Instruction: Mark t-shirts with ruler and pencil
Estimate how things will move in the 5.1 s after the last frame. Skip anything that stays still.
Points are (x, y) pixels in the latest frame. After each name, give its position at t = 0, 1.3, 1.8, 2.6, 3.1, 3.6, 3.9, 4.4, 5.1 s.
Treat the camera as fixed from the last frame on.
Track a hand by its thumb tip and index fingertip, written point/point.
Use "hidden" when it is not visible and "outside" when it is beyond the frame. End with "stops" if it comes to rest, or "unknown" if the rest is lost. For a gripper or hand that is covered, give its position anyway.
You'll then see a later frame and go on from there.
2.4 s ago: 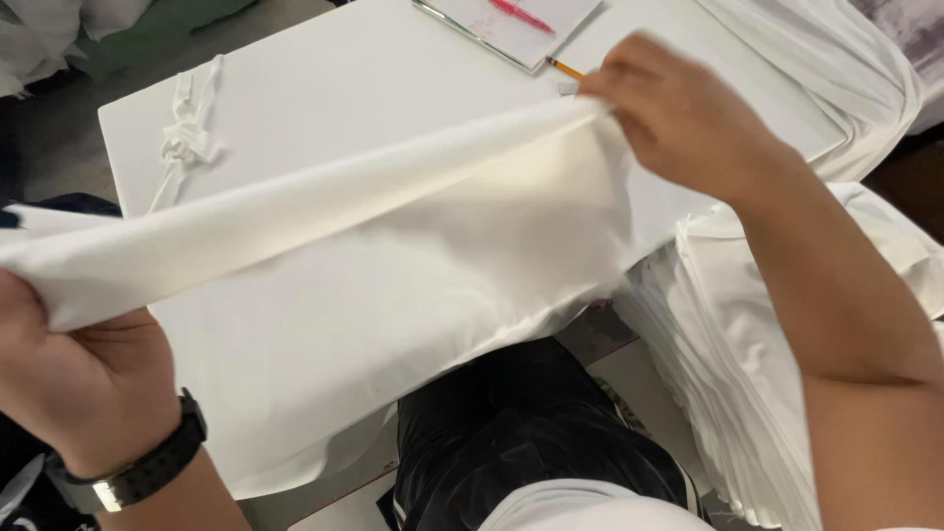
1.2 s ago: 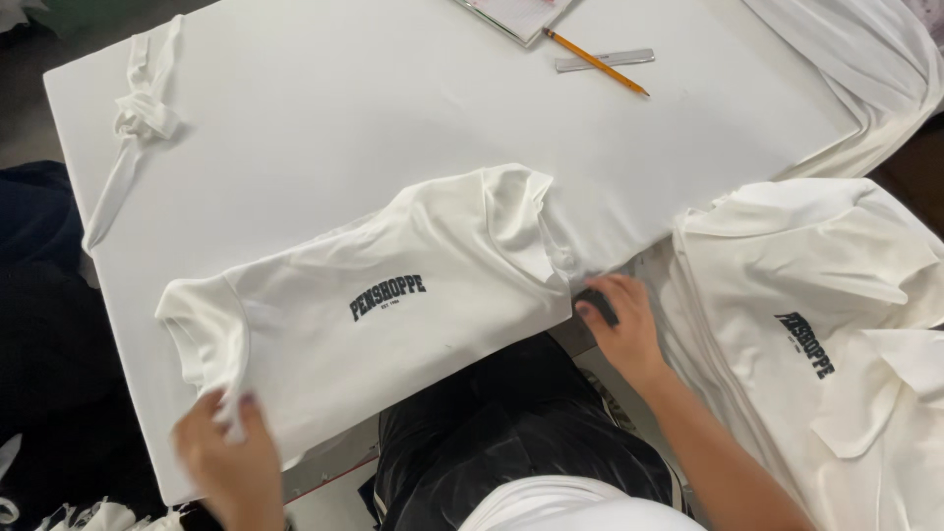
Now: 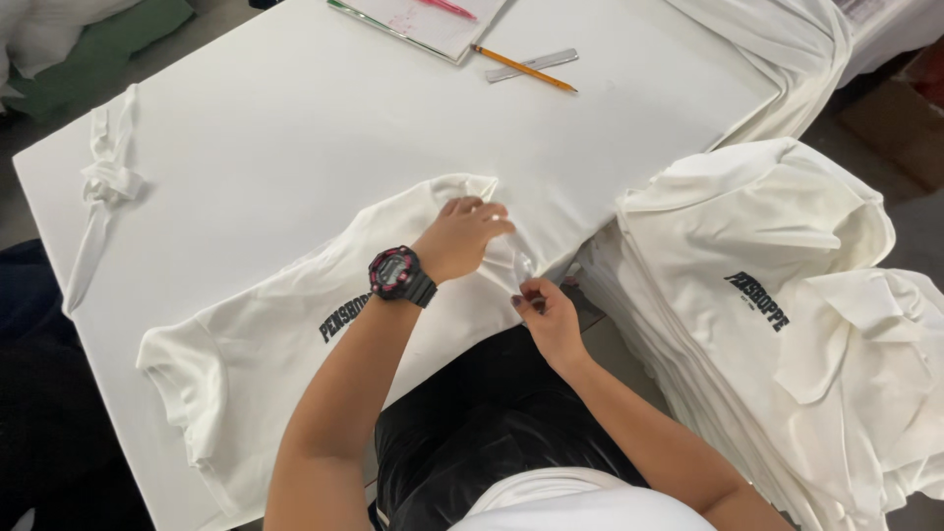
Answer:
white Penshoppe t-shirt: (347, 336) (331, 342) (340, 335) (337, 333) (332, 334) (328, 337) (327, 338) (332, 342) (347, 331)
left hand: (489, 242)/(515, 235) (436, 199)/(436, 166) (496, 273)/(499, 275) (514, 273)/(509, 272) (496, 252)/(498, 249) (474, 241)/(474, 237) (463, 237)/(465, 235) (483, 236)/(477, 234) (488, 263)/(479, 240)
right hand: (512, 307)/(521, 301) (541, 184)/(545, 186) (510, 318)/(523, 322) (502, 331)/(516, 338) (511, 325)/(525, 327) (476, 281)/(481, 279) (480, 283)/(485, 278) (498, 272)/(508, 276) (516, 275)/(514, 265)

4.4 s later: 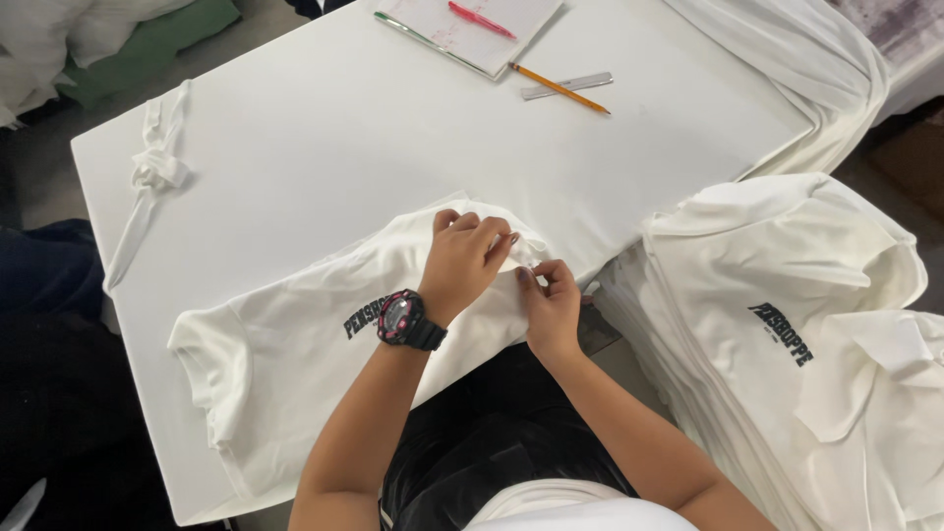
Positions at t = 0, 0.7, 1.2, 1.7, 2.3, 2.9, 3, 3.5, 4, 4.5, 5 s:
white Penshoppe t-shirt: (358, 336) (373, 327) (441, 329) (426, 351) (426, 355) (414, 366) (413, 367) (416, 365) (413, 369) (416, 366) (403, 448)
left hand: (512, 245)/(507, 243) (517, 271)/(510, 248) outside/(271, 530) (314, 483)/(304, 489) (297, 462)/(304, 494) (294, 475)/(298, 518) (288, 481)/(292, 528) (269, 486)/outside (270, 498)/(292, 494) (260, 502)/(287, 491) outside
right hand: (522, 281)/(532, 286) (539, 286)/(538, 276) (608, 306)/(610, 291) (611, 305)/(609, 288) (614, 303)/(615, 285) (585, 306)/(594, 302) (590, 305)/(600, 304) (617, 304)/(632, 311) (606, 293)/(618, 297) (615, 294)/(627, 289) unknown

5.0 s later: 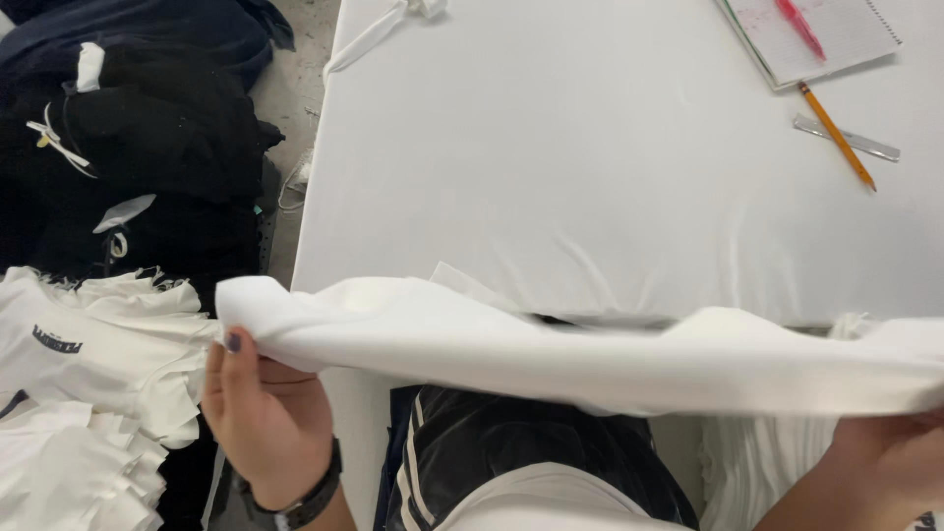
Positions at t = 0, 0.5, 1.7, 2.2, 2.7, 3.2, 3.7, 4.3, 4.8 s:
white Penshoppe t-shirt: (590, 366) (605, 361) (558, 426) (621, 27) (543, 248) (542, 252) (553, 250) (553, 249) (536, 245)

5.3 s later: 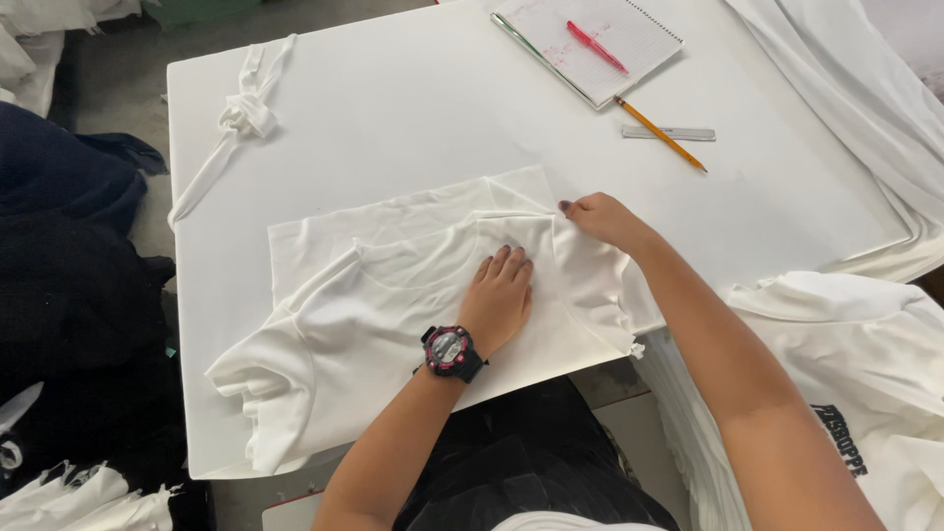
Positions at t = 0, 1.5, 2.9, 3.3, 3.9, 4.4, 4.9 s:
left hand: (534, 295)/(535, 269) (554, 277)/(559, 243) (550, 279)/(557, 247) (551, 277)/(556, 246) (551, 280)/(548, 262) (576, 277)/(576, 245) (575, 274)/(579, 245)
right hand: (558, 215)/(565, 228) (550, 227)/(556, 236) (573, 215)/(572, 214) (545, 232)/(549, 233) (559, 220)/(570, 222) (611, 229)/(620, 227) (653, 155)/(662, 114)

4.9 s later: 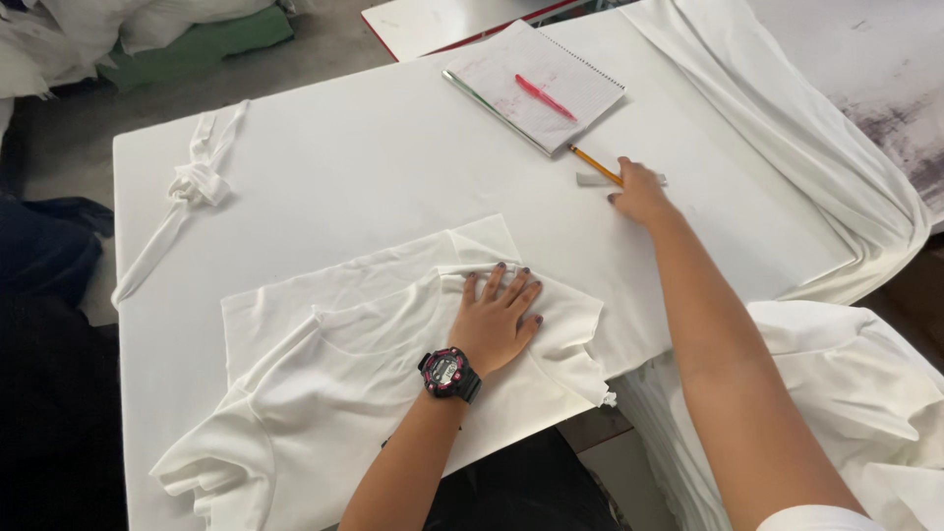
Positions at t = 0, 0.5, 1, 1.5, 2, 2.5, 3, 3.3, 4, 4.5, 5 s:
yellow pencil: (605, 171) (603, 203) (543, 265) (537, 269) (534, 271) (573, 278) (584, 278) (579, 284) (646, 245) (715, 259) (691, 318)
small metal ruler: (617, 180) (610, 224) (554, 289) (550, 288) (546, 287) (556, 292) (559, 294) stops
left hand: (539, 325)/(541, 293) (563, 340)/(561, 304) (557, 332)/(550, 299) (555, 341)/(545, 300) (553, 341)/(544, 298) (553, 340)/(543, 299) (553, 341)/(543, 299) (552, 340)/(550, 297) (552, 338)/(554, 304) (553, 339)/(562, 307) (554, 340)/(565, 308)
right hand: (605, 199)/(609, 159) (616, 230)/(610, 222) (560, 300)/(560, 286) (559, 300)/(560, 289) (563, 302)/(563, 291) (592, 310)/(601, 301) (596, 310)/(607, 303) (594, 315)/(604, 305) (651, 289)/(641, 291) (698, 289)/(681, 296) (640, 292)/(646, 289)

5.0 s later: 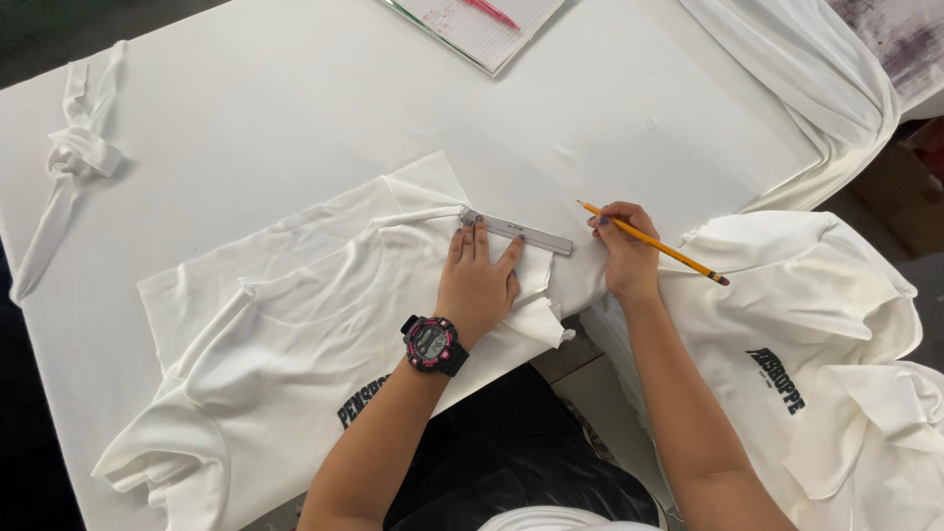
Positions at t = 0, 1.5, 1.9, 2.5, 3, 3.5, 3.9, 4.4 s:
white Penshoppe t-shirt: (325, 345) (325, 345) (325, 345) (325, 345) (325, 345) (341, 347) (359, 331) (316, 377)
yellow pencil: (652, 242) (520, 181) (606, 216) (628, 220) (541, 274) (539, 249) (310, 359) (98, 428)
small metal ruler: (516, 232) hidden (504, 232) (513, 230) (490, 234) (503, 220) (499, 255) (499, 255)
left hand: (513, 280)/(523, 245) (519, 279)/(518, 249) (517, 276)/(526, 236) (515, 277)/(524, 241) (521, 281)/(520, 248) (208, 367)/(197, 349) (139, 466)/(135, 472) (105, 495)/(93, 472)
right hand: (600, 219)/(606, 215) (474, 213)/(483, 208) (539, 226)/(547, 222) (570, 240)/(574, 240) (519, 263)/(503, 243) (526, 238)/(520, 225) (255, 352)/(263, 347) (146, 450)/(127, 441)

